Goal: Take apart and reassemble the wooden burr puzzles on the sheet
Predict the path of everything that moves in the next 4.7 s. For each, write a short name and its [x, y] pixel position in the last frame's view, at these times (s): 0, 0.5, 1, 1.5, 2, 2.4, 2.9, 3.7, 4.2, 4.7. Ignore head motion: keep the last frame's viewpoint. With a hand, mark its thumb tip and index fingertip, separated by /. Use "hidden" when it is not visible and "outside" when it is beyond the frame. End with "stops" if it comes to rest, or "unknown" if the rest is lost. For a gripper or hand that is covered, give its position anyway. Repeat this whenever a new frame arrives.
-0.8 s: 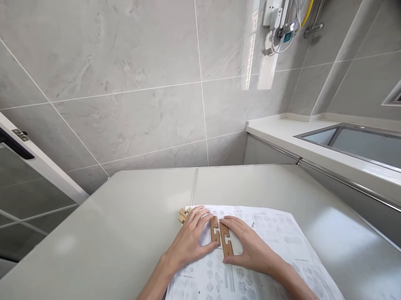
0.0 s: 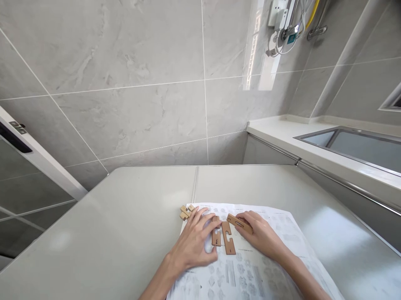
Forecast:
flat wooden piece with oval slot: [238, 223] [238, 218] [243, 207] [233, 212] [233, 209] [230, 211] [229, 213] [224, 215] [222, 221] [221, 221]
flat wooden piece with side notch: [216, 232] [216, 230] [218, 216] [225, 220] [224, 219] [223, 220] [222, 222] [223, 226] [225, 225] [220, 219]
left hand: [214, 249]/[224, 224] [218, 237]/[214, 236] [216, 224]/[217, 233] [225, 226]/[222, 241] [223, 225]/[221, 238] [223, 226]/[221, 237] [223, 227]/[221, 239] [227, 231]/[226, 248] [228, 233]/[226, 250] [222, 224]/[220, 243]
right hand: [237, 224]/[237, 223] [236, 218]/[235, 221] [246, 208]/[237, 207] [242, 212]/[227, 205] [240, 216]/[230, 201] [236, 223]/[227, 204] [234, 227]/[224, 207] [234, 230]/[223, 210] [231, 229]/[220, 219] [232, 228]/[224, 214]

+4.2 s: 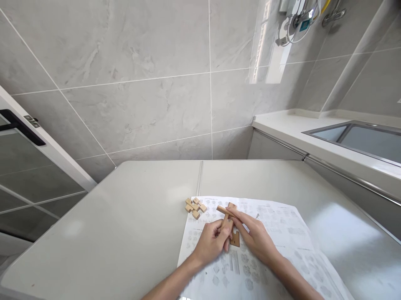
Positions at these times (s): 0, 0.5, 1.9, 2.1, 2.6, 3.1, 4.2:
flat wooden piece with oval slot: [226, 212] [225, 212] [219, 206] [220, 207] [216, 208] [230, 217] [231, 207]
flat wooden piece with side notch: [229, 216] [225, 209] [219, 213] [220, 213] [223, 218] [228, 225] [236, 209]
flat wooden piece with C-shaped notch: [235, 238] [235, 238] [237, 201] [238, 200] [233, 207] [225, 216] [231, 210]
left hand: [232, 223]/[230, 239] [227, 215]/[224, 232] [220, 210]/[225, 219] [220, 211]/[226, 219] [222, 213]/[228, 222] [230, 227]/[236, 238] [221, 214]/[225, 233]
right hand: [235, 220]/[224, 210] [236, 219]/[228, 206] [246, 203]/[241, 203] [247, 203]/[239, 206] [242, 209]/[238, 218] [236, 216]/[235, 228] [240, 215]/[240, 226]

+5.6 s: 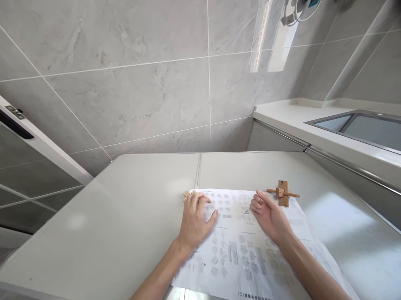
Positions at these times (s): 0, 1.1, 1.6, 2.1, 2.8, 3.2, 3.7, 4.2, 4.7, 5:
small notched wooden block: hidden [190, 205] [190, 207] [195, 206] [211, 217] [216, 233] [212, 222] [210, 208] [215, 212] [216, 216]
small notched wooden block: [186, 195] [192, 200] [192, 202] [196, 202] [214, 215] [222, 229] [222, 227] [222, 227] hidden hidden
small notched wooden block: hidden [198, 197] [199, 198] [199, 198] [219, 212] [229, 228] [230, 227] [230, 212] [222, 217] [222, 219]
left hand: [214, 211]/[212, 207] [201, 204]/[193, 197] [199, 205]/[193, 194] [203, 204]/[196, 191] [225, 225]/[218, 204] [237, 248]/[234, 217] [224, 242]/[218, 213] [223, 222]/[213, 197] [223, 227]/[217, 205] [224, 225]/[222, 211]
right hand: [258, 192]/[264, 200] [252, 194]/[257, 203] [250, 196]/[254, 203] [248, 197]/[250, 204] [242, 200]/[243, 208] [239, 202]/[240, 209] [230, 241]/[225, 215] [230, 224]/[228, 203] [217, 226]/[223, 213] [217, 226]/[223, 215]

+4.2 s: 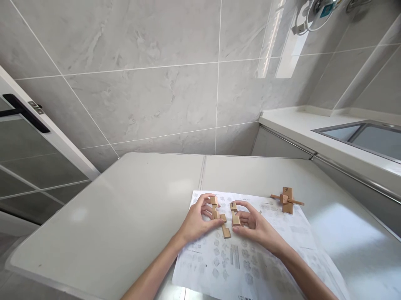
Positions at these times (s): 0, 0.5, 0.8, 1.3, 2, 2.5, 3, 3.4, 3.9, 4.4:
small notched wooden block: [214, 208] [219, 213] [221, 216] [223, 218] [227, 226] [227, 226] [211, 206] [212, 209] [220, 217] [220, 218]
small notched wooden block: [225, 227] hidden hidden hidden hidden hidden [225, 227] [228, 211] [229, 218] [229, 219]
small notched wooden block: [234, 213] [225, 218] [226, 219] [228, 221] [224, 217] [224, 215] [210, 200] [210, 204] [218, 210] [220, 210]
left hand: [226, 223]/[217, 198] [226, 228]/[220, 206] [226, 227]/[225, 212] [231, 231]/[228, 215] [239, 245]/[228, 212] [239, 243]/[227, 213] [224, 213]/[211, 198] [225, 217]/[213, 200] [234, 231]/[220, 207] [235, 231]/[222, 205]
right hand: [233, 225]/[231, 205] [220, 226]/[226, 214] [220, 227]/[226, 216] [221, 227]/[229, 222] [231, 214]/[231, 225] [232, 211]/[234, 224] [223, 233]/[229, 231] [228, 220]/[226, 217] [226, 220]/[219, 215] [233, 217]/[222, 211]

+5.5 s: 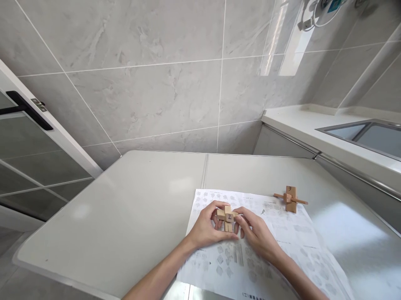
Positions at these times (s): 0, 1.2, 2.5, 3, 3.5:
small notched wooden block: [228, 220] [259, 192] [267, 194] stops
small notched wooden block: [229, 217] [257, 189] [264, 192] stops
small notched wooden block: [225, 215] [262, 191] [270, 194] stops
left hand: [241, 241]/[229, 210] [235, 226]/[230, 207] [231, 225]/[232, 219] [231, 226]/[233, 222] [230, 225]/[233, 222]
right hand: [235, 214]/[231, 219] [260, 197]/[263, 197] [248, 202]/[249, 208] stops

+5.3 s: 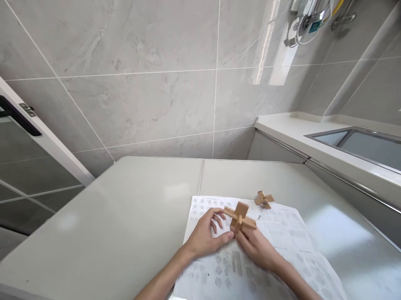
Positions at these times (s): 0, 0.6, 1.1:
flat wooden piece with oval slot: [240, 218] [224, 221] [226, 227]
flat wooden piece with side notch: [239, 216] [224, 223] [228, 228]
flat wooden piece with C-shaped notch: [241, 212] [223, 216] [226, 226]
left hand: [231, 235]/[226, 214] [232, 241]/[222, 203] [239, 252]/[228, 209]
right hand: [231, 227]/[237, 239] [230, 233]/[232, 235] [236, 219]/[236, 228]

